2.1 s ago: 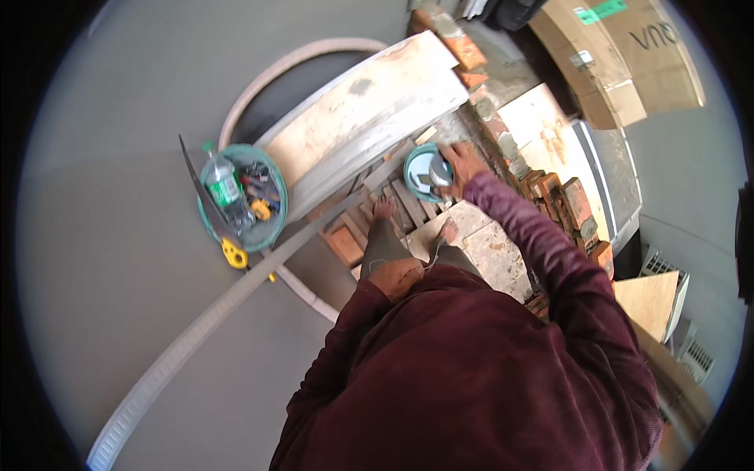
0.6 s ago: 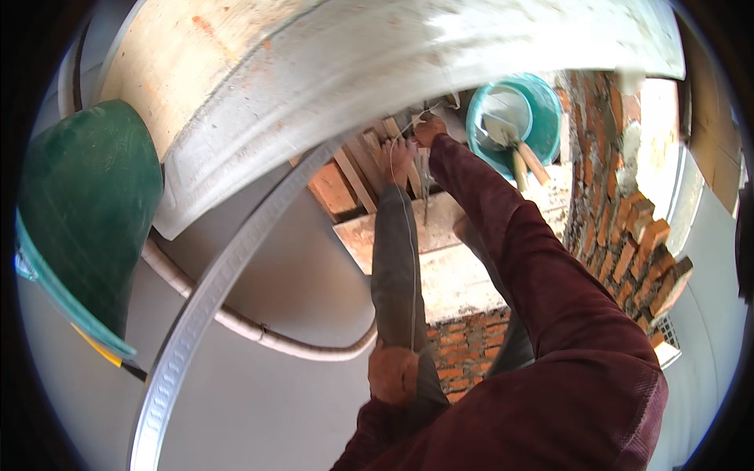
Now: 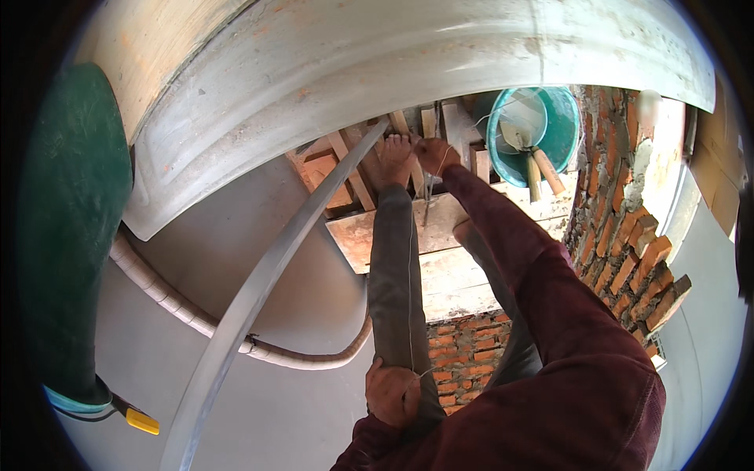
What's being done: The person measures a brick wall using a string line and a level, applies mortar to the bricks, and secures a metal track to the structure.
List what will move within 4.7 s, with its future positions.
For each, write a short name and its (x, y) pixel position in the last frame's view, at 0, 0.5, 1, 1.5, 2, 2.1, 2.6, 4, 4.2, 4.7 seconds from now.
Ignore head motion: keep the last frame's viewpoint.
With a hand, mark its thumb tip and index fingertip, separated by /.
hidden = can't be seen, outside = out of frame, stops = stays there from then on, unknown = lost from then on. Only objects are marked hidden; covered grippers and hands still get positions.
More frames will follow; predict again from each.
thin tie wire: (411, 265) (399, 259) (259, 201) (245, 208) (313, 422) outside hidden hidden hidden outside
left hand: (415, 381)/(415, 380) (400, 377)/(398, 372) (158, 374)/(156, 331) (126, 362)/(129, 331) (190, 346)/(196, 326) (208, 416)/(211, 395) unknown
right hand: (415, 146)/(417, 146) (424, 143)/(429, 142) (436, 129)/(434, 139) (504, 189)/(502, 208) (612, 403)/(604, 412) (646, 426)/(634, 431) unknown

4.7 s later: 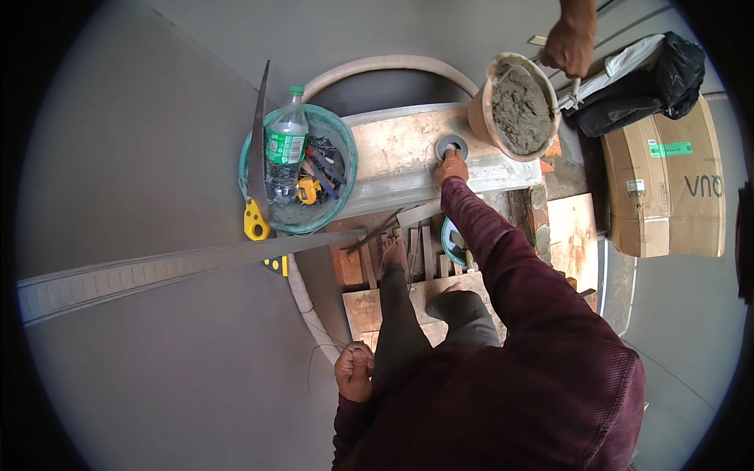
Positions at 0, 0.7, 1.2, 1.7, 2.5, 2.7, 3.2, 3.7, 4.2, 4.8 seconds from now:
black cutting disc: (451, 147) (384, 147) stops
thin tie wire: (326, 346) (387, 263) (502, 307) (564, 284) (515, 282) (481, 292) (402, 241) (231, 237) (306, 275) (292, 195)
blue-handled pincers: (326, 172) (326, 172) (326, 172) (326, 172) (326, 172) (326, 172) (326, 172) (326, 172) (315, 158) (349, 157)
left hand: (357, 352)/(371, 359) (370, 286)/(382, 295) (439, 254)/(454, 262) (501, 203)/(514, 216) (442, 239)/(459, 247) (402, 256)/(419, 261) (384, 273)/(392, 247) (357, 274)/(368, 278) (343, 287)/(355, 293) (283, 184)/(292, 182)
right hand: (436, 165)/(443, 152) (402, 238)/(396, 241) (579, 360)/(566, 330) (618, 327)/(610, 325) (589, 307)/(577, 312) (552, 315)/(544, 325) (470, 300)/(470, 310) (355, 219)/(359, 209) (329, 173)/(326, 162) (361, 186)/(337, 163)

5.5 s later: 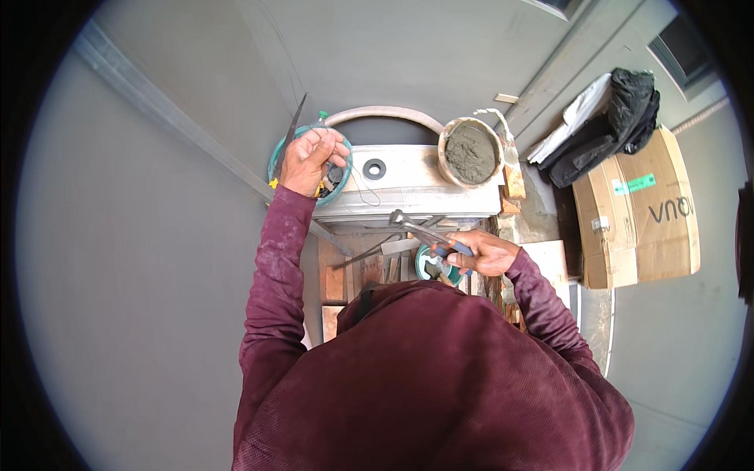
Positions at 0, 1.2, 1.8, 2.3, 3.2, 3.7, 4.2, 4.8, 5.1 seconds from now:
thin tie wire: (359, 177) (371, 199) (310, 190) (274, 127) (365, 249) (373, 259) (392, 238) (423, 203) (420, 168)
blue-handled pincers: (430, 233) (423, 240) (379, 233) (329, 170) (330, 177) stops
orange mortar bucket: (470, 153) (470, 153) (470, 153) (470, 153) (484, 187) (465, 343) (440, 375) hidden hidden
left hand: (328, 134)/(337, 140) (355, 155)/(363, 164) (294, 162)/(301, 165) (301, 186)/(305, 193) (343, 246)/(343, 253) (324, 206)/(320, 203) (366, 219)/(362, 218) (433, 237)/(435, 240) (358, 184)/(365, 184)
right hand: (446, 256)/(436, 246) (440, 260)/(437, 238) (381, 232)/(377, 235) (321, 185)/(328, 190) (495, 175)/(498, 182) (474, 339)/(467, 341) (437, 382)/(439, 384) (436, 207)/(428, 206) (485, 149)/(481, 148)

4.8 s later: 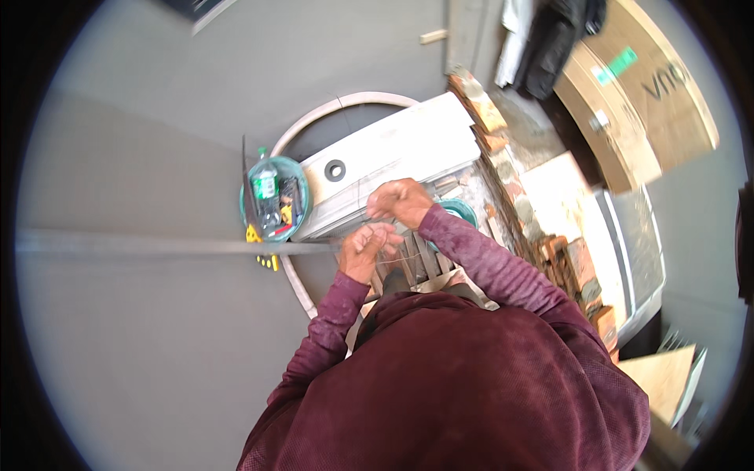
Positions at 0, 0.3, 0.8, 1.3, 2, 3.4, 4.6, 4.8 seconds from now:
thin tie wire: (359, 200) (350, 162) (410, 146) (358, 166) (448, 168) (396, 142) (415, 179) (407, 185)
small steel nail: hidden hidden hidden (356, 207) (419, 182) (414, 172) hidden hidden
left hand: (381, 229)/(389, 229) (306, 204)/(315, 200) (288, 218)/(294, 217) (334, 213)/(350, 207) (412, 175)/(414, 175) (403, 158)/(412, 176) (403, 200)/(414, 209) (401, 206)/(407, 220)
right hand: (374, 198)/(369, 199) (402, 111)/(398, 112) (453, 169)/(448, 167) (394, 198)/(385, 195) (483, 201)/(479, 195) (464, 240)/(455, 238) (423, 203)/(415, 182) (417, 215)/(403, 199)

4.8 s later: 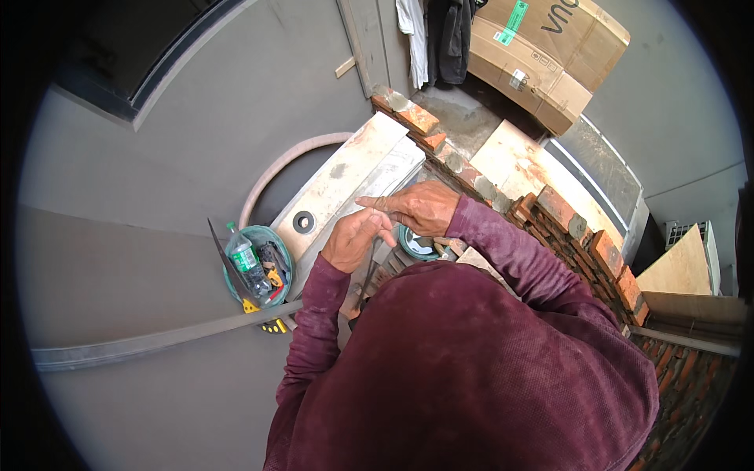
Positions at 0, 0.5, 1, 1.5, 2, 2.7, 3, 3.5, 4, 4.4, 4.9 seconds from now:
thin tie wire: (375, 198) (359, 146) (382, 196) (385, 203) (380, 196) (371, 187) (376, 188) (385, 190) (393, 192) (401, 194) (423, 185)
small steel nail: hidden hidden hidden hidden (379, 201) (371, 191) hidden hidden hidden (400, 197) (420, 182)
left hand: (378, 217)/(387, 228) (357, 190)/(372, 199) (385, 203)/(383, 219) (390, 214)/(394, 218) (383, 208)/(378, 197) (374, 194)/(364, 182) (377, 192)/(360, 181) (394, 195)/(394, 190) (395, 207)/(406, 209) (389, 189)/(401, 193) (407, 188)/(417, 189)
right hand: (394, 221)/(376, 212) (403, 207)/(399, 202) (394, 201)/(391, 199) (393, 209)/(395, 208) (389, 202)/(387, 199) (380, 191)/(377, 188) (387, 188)/(389, 187) (401, 187)/(404, 185) (402, 209)/(396, 201) (402, 185)/(402, 184) (433, 185)/(424, 175)

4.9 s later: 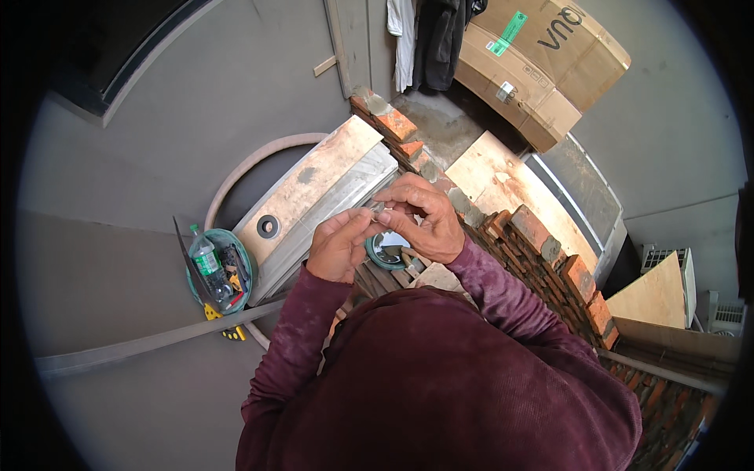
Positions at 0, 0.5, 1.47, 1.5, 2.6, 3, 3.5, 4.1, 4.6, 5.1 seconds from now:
thin tie wire: (379, 212) (377, 213) hidden hidden (357, 236) (355, 238) (351, 237) (352, 229) (362, 225) (355, 236)
small steel nail: (376, 208) (372, 218) hidden hidden hidden (349, 222) (349, 224) (350, 225) (360, 224) (356, 240)
left hand: (362, 214)/(373, 213) (361, 220)/(370, 224) (377, 262)/(379, 263) (378, 262)/(379, 264) (355, 236)/(353, 237) (345, 234)/(353, 239) (343, 237)/(349, 240) (341, 224)/(348, 227) (346, 230)/(349, 236) (359, 249)/(351, 242)
right hand: (389, 214)/(380, 202) (389, 195)/(389, 199) (375, 249)/(375, 248) (377, 247)/(377, 247) (367, 238)/(369, 233) (364, 235)/(362, 230) (356, 238)/(358, 233) (360, 225)/(361, 223) (376, 220)/(376, 218) (357, 229)/(351, 213)

